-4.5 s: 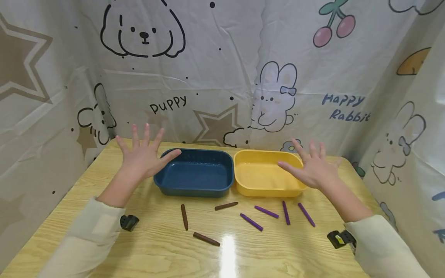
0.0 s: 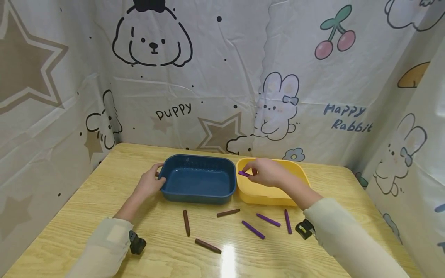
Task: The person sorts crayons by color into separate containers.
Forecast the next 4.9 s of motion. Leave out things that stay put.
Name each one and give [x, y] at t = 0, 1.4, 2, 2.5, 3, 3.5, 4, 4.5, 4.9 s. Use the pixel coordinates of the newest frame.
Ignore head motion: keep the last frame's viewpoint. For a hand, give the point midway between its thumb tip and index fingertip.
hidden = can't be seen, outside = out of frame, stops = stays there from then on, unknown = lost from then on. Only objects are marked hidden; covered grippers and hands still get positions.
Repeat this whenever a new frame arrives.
purple crayon: [248, 175] [213, 173] hidden hidden hidden hidden hidden hidden hidden
right hand: [245, 175] [211, 173] [221, 170] [239, 173] [257, 180] [272, 190] [283, 201] [289, 210] [288, 214]

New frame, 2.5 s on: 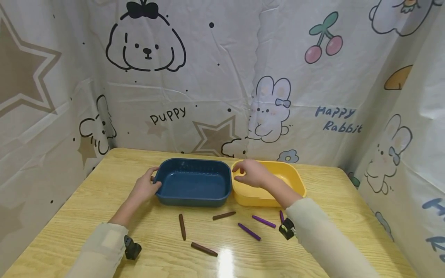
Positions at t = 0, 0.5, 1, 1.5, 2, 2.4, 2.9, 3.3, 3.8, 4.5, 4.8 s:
right hand: [234, 175] [252, 182] [266, 191] [277, 201] [283, 211] [283, 215] [280, 215] [279, 215] [280, 217] [281, 214] [280, 211]

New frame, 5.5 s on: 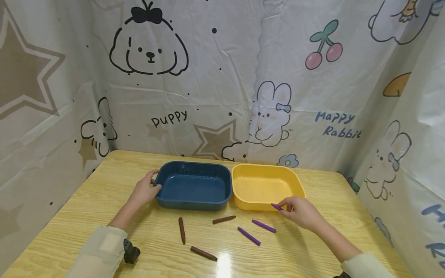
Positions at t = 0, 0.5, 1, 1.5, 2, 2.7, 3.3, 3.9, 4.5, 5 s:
purple crayon: [280, 208] [270, 202] [261, 194] [251, 186] [239, 183] [225, 179] [210, 194] stops
right hand: [277, 208] [269, 201] [260, 195] [249, 187] [237, 184] [225, 179] [213, 176] [220, 177] [226, 180] [234, 185]

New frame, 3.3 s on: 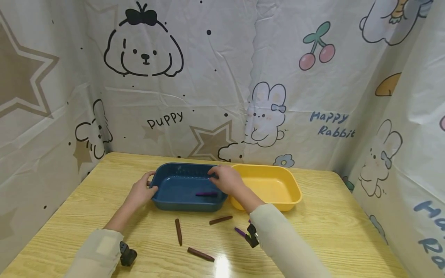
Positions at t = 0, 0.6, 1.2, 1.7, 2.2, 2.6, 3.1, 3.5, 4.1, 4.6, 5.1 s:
right hand: [209, 177] [216, 178] [222, 181] [230, 185] [242, 194] [252, 201] [260, 210] [261, 217] [259, 223] stops

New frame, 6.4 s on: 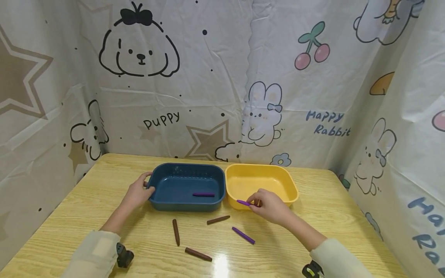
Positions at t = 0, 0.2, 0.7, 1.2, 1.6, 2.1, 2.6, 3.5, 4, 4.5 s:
purple crayon: [247, 204] [243, 200] [235, 189] [225, 182] [219, 179] [210, 178] [204, 179] [204, 183] stops
right hand: [247, 205] [243, 201] [235, 192] [226, 184] [220, 180] [212, 179] [209, 179] [215, 181] [222, 187] [231, 198]

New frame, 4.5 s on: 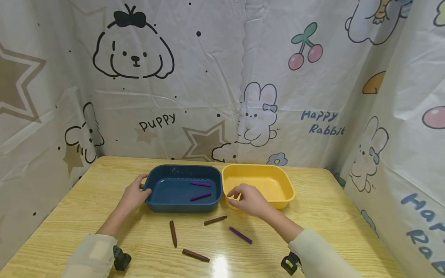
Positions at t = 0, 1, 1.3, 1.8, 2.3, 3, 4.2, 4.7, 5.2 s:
purple crayon: [241, 236] [241, 236] [241, 236] [239, 234] [239, 233] [239, 219] [223, 198] [215, 189] [208, 184]
right hand: [228, 199] [239, 224] [239, 229] [237, 233] [238, 231] [238, 218] [223, 198] [216, 191] [209, 184]

